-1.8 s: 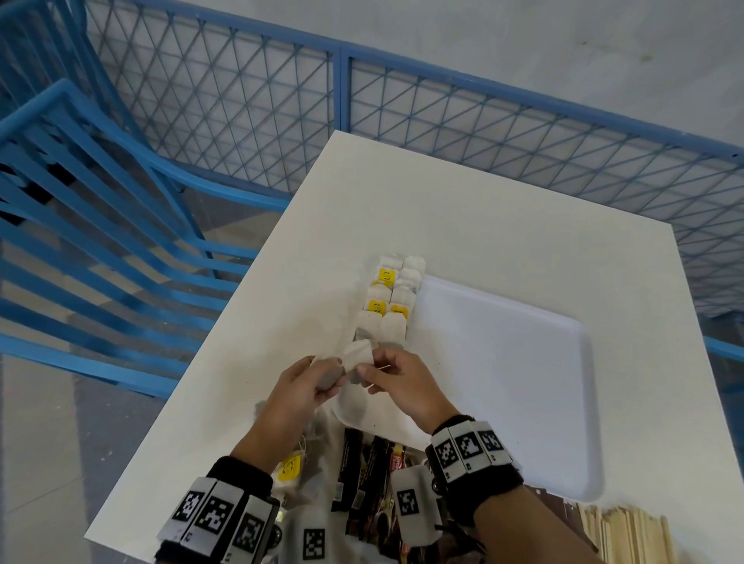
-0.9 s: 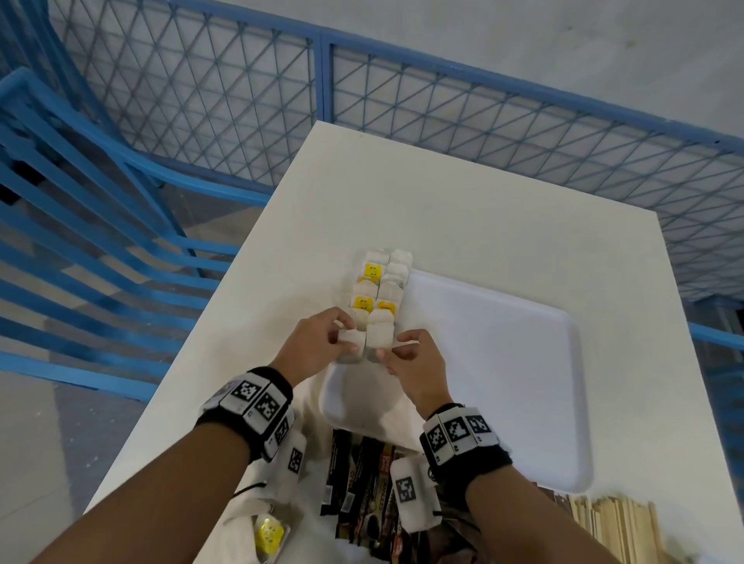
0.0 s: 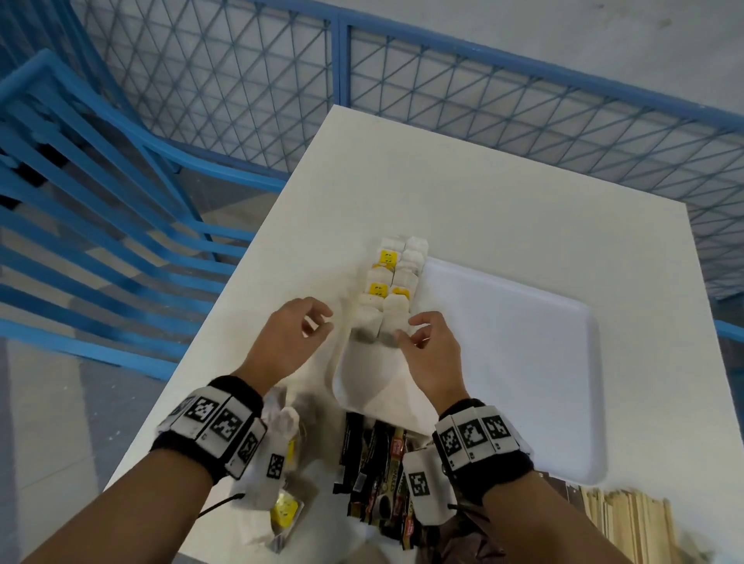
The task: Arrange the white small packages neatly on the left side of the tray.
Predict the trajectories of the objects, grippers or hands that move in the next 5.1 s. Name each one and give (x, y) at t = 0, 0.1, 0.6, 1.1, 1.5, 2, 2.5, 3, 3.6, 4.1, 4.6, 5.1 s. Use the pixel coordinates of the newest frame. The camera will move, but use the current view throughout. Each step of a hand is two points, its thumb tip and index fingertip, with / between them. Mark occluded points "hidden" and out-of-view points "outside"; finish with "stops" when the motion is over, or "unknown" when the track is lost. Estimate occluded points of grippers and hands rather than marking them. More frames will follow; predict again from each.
bunch of white tea bags with yellow tags: (284, 477) (284, 477) (260, 493) (256, 500) (225, 468) (249, 449) (275, 430) (346, 422) (387, 402) (313, 413) (305, 429) (288, 423)
left hand: (331, 323)/(331, 315) (310, 344)/(311, 333) (280, 518)/(255, 463) (284, 505)/(285, 483) (251, 439)/(246, 427) (270, 414)/(260, 409) (289, 391)/(298, 375) (320, 368)/(335, 362) (317, 356)/(324, 342) (311, 338)/(347, 354) (315, 351)/(337, 357) (311, 354)/(328, 350)
right hand: (398, 328)/(409, 320) (384, 338)/(388, 337) (307, 402)/(298, 371) (310, 405)/(318, 391) (278, 460)/(282, 423) (298, 460)/(290, 438) (329, 416)/(329, 412) (339, 397)/(344, 337) (379, 358)/(381, 344) (336, 386)/(315, 353) (327, 406)/(324, 355) (350, 377)/(343, 374)

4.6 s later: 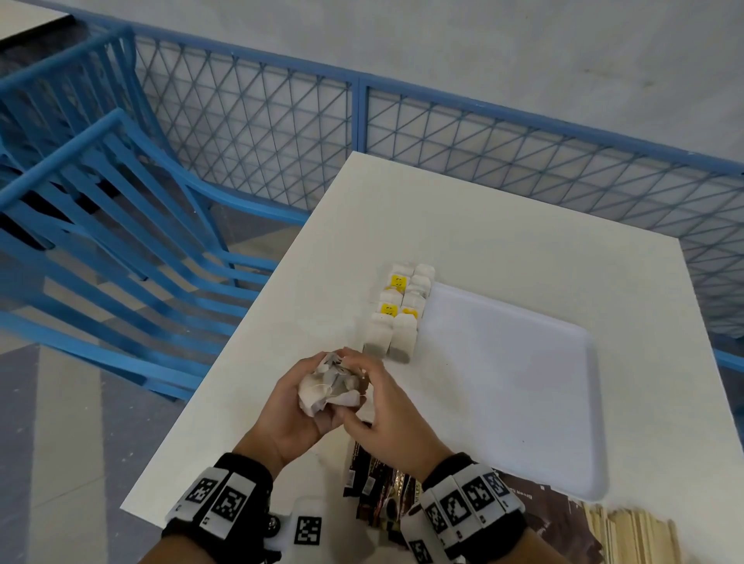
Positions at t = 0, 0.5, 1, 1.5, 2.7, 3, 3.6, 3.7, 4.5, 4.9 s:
bunch of white tea bags with yellow tags: (330, 385) (319, 385) (313, 387) (283, 380) (312, 383) (323, 390) (327, 392) (325, 392) (317, 387) (323, 380)
white tea bag: hidden (350, 379) (375, 371) (369, 355) (364, 337) (362, 331) stops
white tea bag with yellow tag: hidden hidden hidden hidden hidden (328, 361) (370, 344) (389, 338) (397, 352) (396, 348)
left hand: (331, 354)/(350, 361) (328, 357)/(343, 356) (321, 372)/(331, 357) (282, 359)/(291, 349) (318, 361)/(326, 345) (333, 374)/(340, 343) (337, 380)/(343, 361) (333, 376)/(338, 358) (325, 368)/(329, 351) (327, 359)/(333, 344)
right hand: (340, 404)/(339, 359) (362, 380)/(355, 376) (384, 366)/(375, 357) (372, 371)/(390, 351) (333, 352)/(331, 347) (333, 353)/(332, 358) (374, 338)/(375, 336) (392, 332)/(394, 328) (396, 347)/(403, 343) (375, 338)/(378, 333)

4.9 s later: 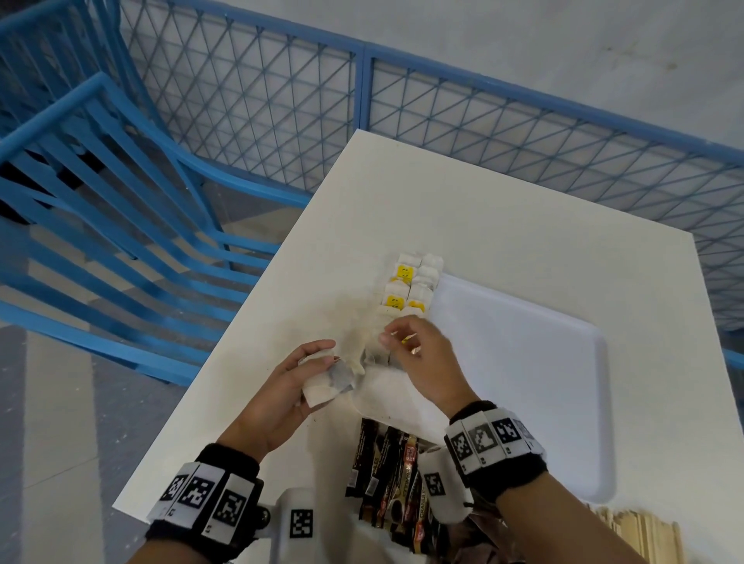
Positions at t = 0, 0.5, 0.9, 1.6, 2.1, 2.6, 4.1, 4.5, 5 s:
bunch of white tea bags with yellow tags: (328, 379) (326, 383) (311, 385) (304, 385) (321, 383) (324, 386) (334, 388) (331, 394) (323, 388)
white tea bag: hidden (354, 374) (379, 362) (374, 357) (377, 349) (381, 340) stops
white tea bag with yellow tag: hidden hidden hidden hidden hidden hidden (351, 377) (356, 358) (365, 350)
left hand: (332, 358)/(339, 341) (329, 359)/(339, 347) (315, 362)/(322, 349) (307, 362)/(314, 349) (324, 355)/(329, 343) (333, 361)/(338, 351) (338, 354)/(356, 349) (335, 346)/(362, 365) (350, 360)/(353, 365)
right hand: (382, 335)/(386, 330) (359, 370)/(355, 365) (383, 355)/(381, 347) (379, 352)/(378, 332) (331, 402)/(325, 353) (365, 375)/(366, 367) (344, 383)/(335, 356) (362, 357)/(362, 358) (359, 366)/(361, 357)

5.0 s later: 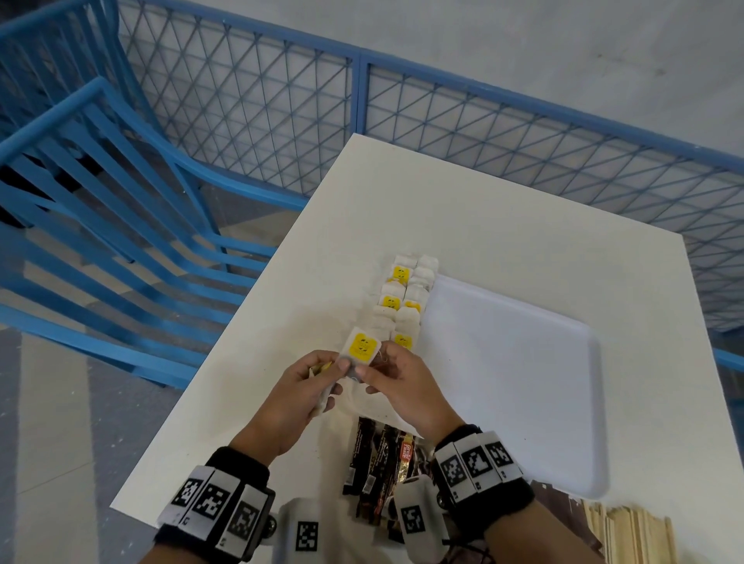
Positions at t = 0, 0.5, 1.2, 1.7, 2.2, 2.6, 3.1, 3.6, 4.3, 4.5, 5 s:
bunch of white tea bags with yellow tags: (321, 386) (301, 397) (309, 384) (321, 383) (308, 391) (307, 390) (323, 396) (342, 384) (329, 405) (321, 396) (341, 389)
white tea bag with yellow tag: (362, 348) (376, 368) (367, 363) stops
white tea bag with yellow tag: hidden hidden hidden (345, 376) (397, 367) (402, 366) (393, 369) (373, 372) (400, 362) (391, 374) (396, 370)
left hand: (347, 358)/(350, 363) (316, 359)/(320, 360) (315, 347)/(334, 354) (322, 348)/(351, 354) (317, 369)/(338, 357) (316, 366)/(336, 355) (334, 371)/(350, 363) (372, 389)/(378, 366) (349, 371)/(355, 375) (325, 373)/(349, 373) (351, 383)/(355, 370)
right hand: (357, 364)/(358, 355) (379, 378)/(391, 354) (363, 362)/(364, 334) (344, 387)/(348, 366) (381, 368)/(388, 362) (402, 367)/(404, 370) (393, 369)/(398, 359) (381, 368)/(374, 362) (399, 367)/(405, 354) (393, 380)/(402, 357) (399, 364)/(414, 340)

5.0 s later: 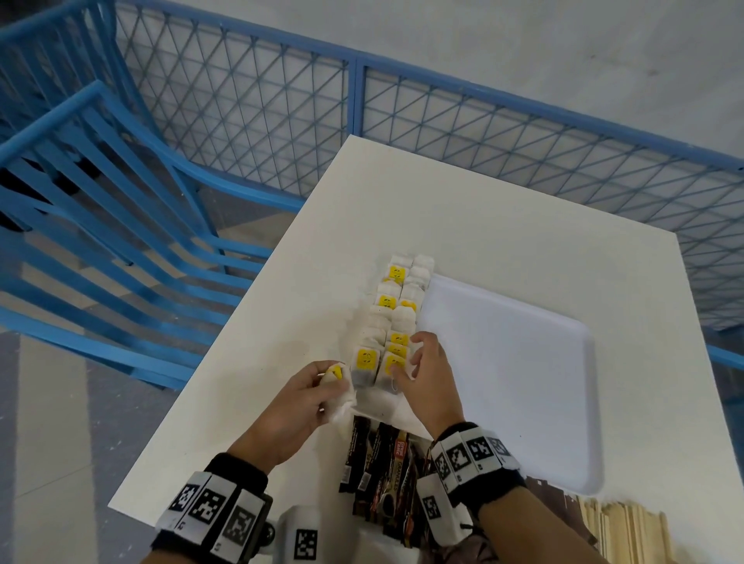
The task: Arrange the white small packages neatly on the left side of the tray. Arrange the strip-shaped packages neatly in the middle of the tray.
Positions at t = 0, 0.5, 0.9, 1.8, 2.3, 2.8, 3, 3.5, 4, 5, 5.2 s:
white tea bag with yellow tag: hidden (367, 374) (391, 379) (396, 378) (387, 388) stops
white tea bag: hidden (349, 392) (340, 381) (355, 383) stops
bunch of black strip packets: (384, 473) (384, 473) (384, 473) (384, 473) (384, 473) (384, 473) (384, 473) (397, 484) (400, 495) (391, 489) (393, 484)
left hand: (346, 381)/(351, 368) (360, 375)/(355, 365) (343, 365)/(346, 374) (350, 378)/(355, 371) (356, 383)/(353, 378) (360, 377)/(347, 354) (344, 381)/(341, 369) (366, 450)/(348, 442) (354, 470)/(341, 466) (389, 457)/(365, 465) (403, 474)/(386, 459)
right hand: (395, 362)/(409, 338) (369, 384)/(372, 377) (395, 372)/(390, 370) (400, 379)/(400, 379) (393, 393)/(399, 386) (396, 388)/(407, 383) (420, 387)/(427, 389) (433, 474)/(421, 449) (432, 489)/(433, 485) (412, 471)/(435, 487) (419, 477)/(430, 486)

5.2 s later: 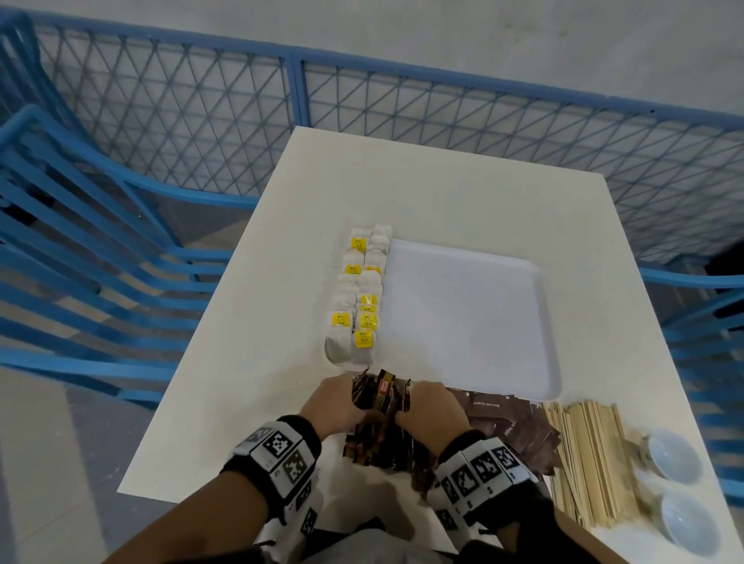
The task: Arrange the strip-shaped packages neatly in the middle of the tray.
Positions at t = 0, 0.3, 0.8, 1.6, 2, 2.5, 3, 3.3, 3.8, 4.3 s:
bunch of black strip packets: (379, 419) (374, 421) (367, 421) (356, 416) (366, 398) (371, 388) (372, 389) (368, 393) (366, 398) (372, 394)
left hand: (387, 410)/(371, 403) (356, 417)/(351, 400) (335, 413)/(331, 394) (356, 420)/(365, 404) (381, 384)/(387, 362) (394, 369)/(401, 341) (403, 373)/(394, 342) (390, 382)/(409, 361) (396, 379)/(406, 379) (402, 355)/(418, 360)
right hand: (402, 412)/(412, 415) (403, 412)/(427, 415) (410, 385)/(409, 381) (399, 421)/(415, 438) (391, 358)/(387, 362) (381, 351)/(369, 332) (365, 364)/(402, 283) (353, 423)/(374, 301) (366, 456)/(349, 321) (359, 430)/(355, 319)

